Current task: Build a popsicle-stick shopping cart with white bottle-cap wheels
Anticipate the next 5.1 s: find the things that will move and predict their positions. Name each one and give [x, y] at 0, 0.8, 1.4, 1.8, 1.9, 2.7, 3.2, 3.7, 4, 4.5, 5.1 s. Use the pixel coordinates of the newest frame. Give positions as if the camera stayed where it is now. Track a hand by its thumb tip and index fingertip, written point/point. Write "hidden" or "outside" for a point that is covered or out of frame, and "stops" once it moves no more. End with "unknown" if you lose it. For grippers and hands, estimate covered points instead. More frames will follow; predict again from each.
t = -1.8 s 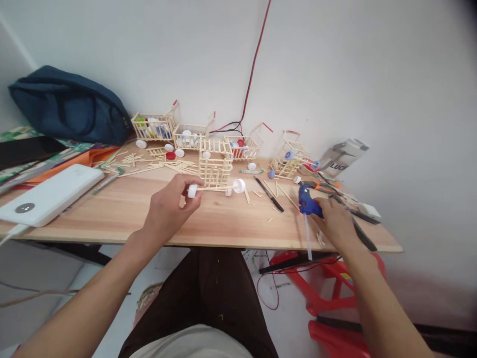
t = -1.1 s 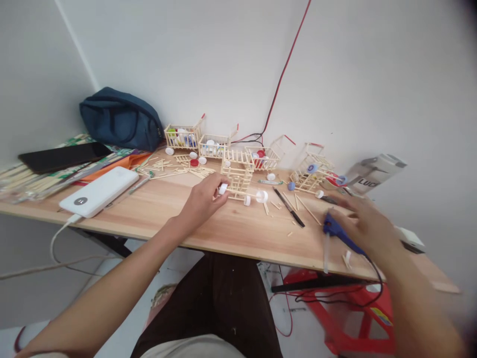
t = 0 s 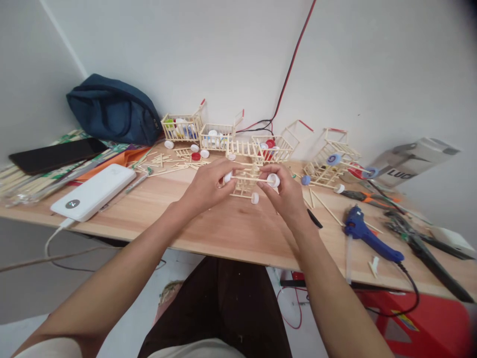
right hand: [259, 181]/[262, 172] [256, 180]/[259, 171] [256, 180]/[260, 174] [256, 181]/[259, 173] [256, 181]/[258, 173] [256, 181]/[258, 176] [256, 181]/[258, 176] [257, 181]/[256, 170] [256, 181]/[250, 170] [250, 182]/[246, 176] [250, 181]/[248, 176]

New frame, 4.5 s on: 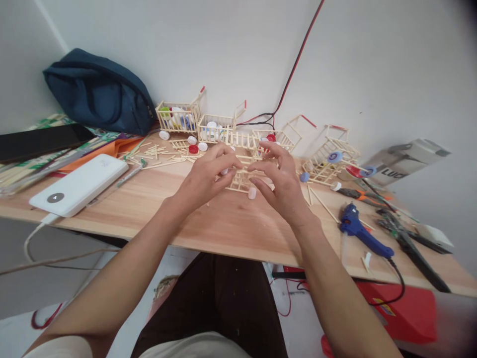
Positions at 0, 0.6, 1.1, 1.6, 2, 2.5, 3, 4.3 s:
right hand: [253, 178]/[248, 171] [252, 177]/[250, 171] [251, 174]/[250, 171] [249, 172]/[250, 171] [247, 182]/[254, 165] [261, 169]/[259, 156] [252, 175]/[255, 166] [250, 171]/[253, 165]

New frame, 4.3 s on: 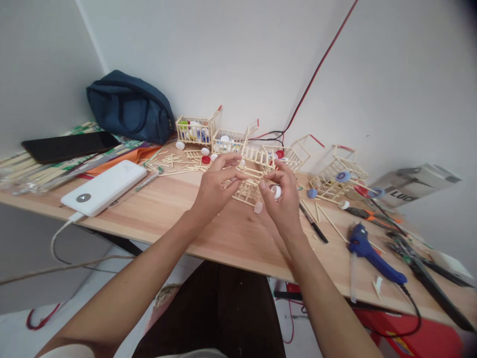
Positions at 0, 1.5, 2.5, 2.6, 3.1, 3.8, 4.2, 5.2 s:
left hand: [243, 178]/[247, 181] [242, 179]/[249, 181] [241, 181]/[249, 172] [242, 181]/[251, 174] [245, 182]/[257, 179] [248, 186]/[260, 181] [249, 186]/[257, 183] [251, 188]/[258, 185]
right hand: [262, 185]/[266, 180] [266, 187]/[265, 180] [267, 187]/[265, 180] [267, 187]/[265, 180] [269, 188]/[266, 182] [270, 190]/[268, 187] [269, 191]/[270, 187] [273, 193]/[264, 187]

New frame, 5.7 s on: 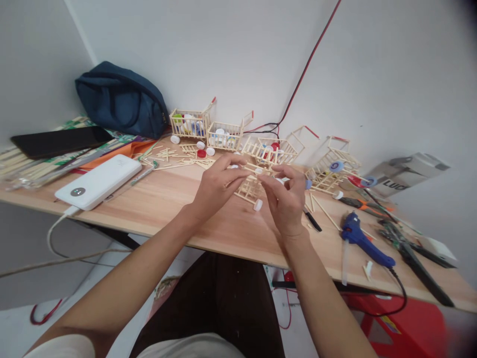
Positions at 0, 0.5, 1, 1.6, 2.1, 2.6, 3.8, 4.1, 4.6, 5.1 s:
left hand: [246, 176]/[253, 177] [246, 175]/[252, 178] [248, 174]/[253, 176] [248, 174]/[255, 175] [243, 177]/[248, 153] [247, 175]/[251, 173] stops
right hand: [267, 183]/[259, 178] [267, 183]/[260, 178] [266, 184]/[259, 178] [266, 184]/[259, 180] [265, 185]/[259, 178] [265, 185]/[259, 178] [266, 184]/[264, 173] [266, 184]/[260, 178] [266, 183]/[260, 178] [263, 183]/[276, 165]

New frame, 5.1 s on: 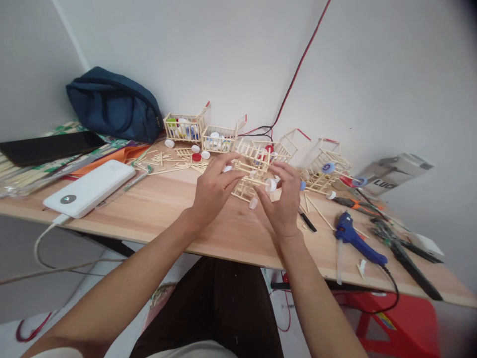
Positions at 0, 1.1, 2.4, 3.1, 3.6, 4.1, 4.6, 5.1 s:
left hand: [242, 177]/[247, 176] [239, 174]/[243, 174] [238, 173]/[243, 174] [238, 173]/[243, 172] [237, 173]/[246, 173] [232, 179]/[235, 149] [236, 158]/[234, 149] [238, 171]/[244, 150]
right hand: [257, 186]/[269, 168] [264, 188]/[263, 175] [254, 186]/[255, 173] [252, 181]/[248, 175] [253, 181]/[248, 175] [289, 163]/[281, 157] [263, 150]/[263, 160] [262, 152]/[264, 159]

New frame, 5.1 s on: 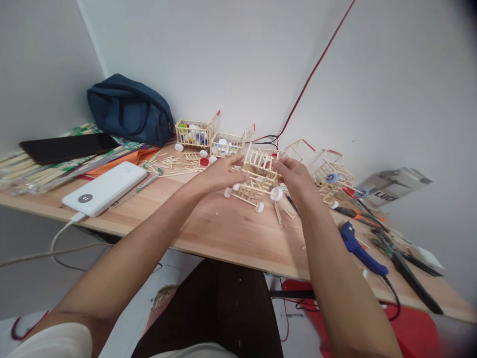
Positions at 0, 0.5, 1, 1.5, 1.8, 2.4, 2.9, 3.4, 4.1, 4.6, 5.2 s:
wooden stick cart with white wheels: [258, 173] [264, 177] [262, 205] [265, 206] [265, 205] [262, 205] [270, 212] [266, 211] [264, 208] [267, 194] [262, 187]
stick axle with two white bottle caps: [256, 190] [256, 202] [256, 228] [260, 230] [260, 228] [260, 227] [267, 236] [262, 234] [259, 230] [255, 223] [249, 218]
left hand: [248, 177]/[254, 158] [241, 192]/[254, 163] [235, 226]/[237, 188] [235, 233]/[245, 203] [235, 228]/[245, 205] [239, 229]/[242, 206] [246, 231]/[270, 202] [251, 231]/[251, 194] [255, 238]/[235, 189] [246, 229]/[232, 212] [248, 221]/[240, 213]
right hand: [271, 160]/[272, 167] [282, 168]/[283, 165] [284, 210]/[288, 204] [289, 221]/[289, 212] [290, 222]/[289, 213] [277, 231]/[279, 222] [276, 235]/[274, 233] [271, 240]/[273, 229] [275, 218]/[276, 204] [280, 200]/[280, 194] [280, 188]/[281, 184]

